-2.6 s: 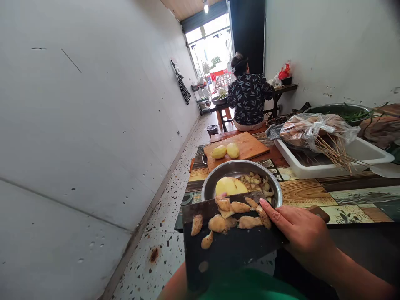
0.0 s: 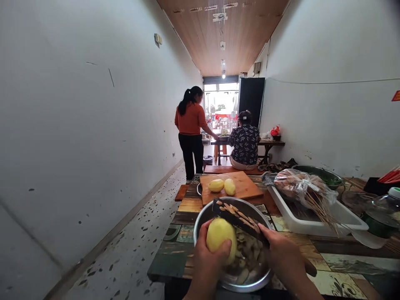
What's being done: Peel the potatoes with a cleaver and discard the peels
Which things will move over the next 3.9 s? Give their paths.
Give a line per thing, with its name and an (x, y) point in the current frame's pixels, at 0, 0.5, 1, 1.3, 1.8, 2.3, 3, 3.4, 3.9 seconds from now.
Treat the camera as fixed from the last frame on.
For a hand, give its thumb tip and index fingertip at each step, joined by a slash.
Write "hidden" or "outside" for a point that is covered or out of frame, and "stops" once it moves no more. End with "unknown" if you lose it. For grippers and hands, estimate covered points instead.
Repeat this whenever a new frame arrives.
black cleaver with wooden handle: (245, 223) (241, 230) (238, 227) (238, 226) (240, 222) (264, 227) (268, 234) (260, 233) (284, 222)
large partly peeled potato: hidden (223, 247) (217, 246) (211, 253) (217, 259) (242, 230) (246, 231) (233, 223) (214, 218)
right hand: (268, 243)/(257, 227) (268, 245)/(255, 231) (265, 243)/(253, 229) (267, 246)/(258, 227) (275, 238)/(264, 218) (269, 227)/(259, 220) (273, 230)/(265, 226) (281, 228)/(274, 226) (326, 221)/(313, 215)

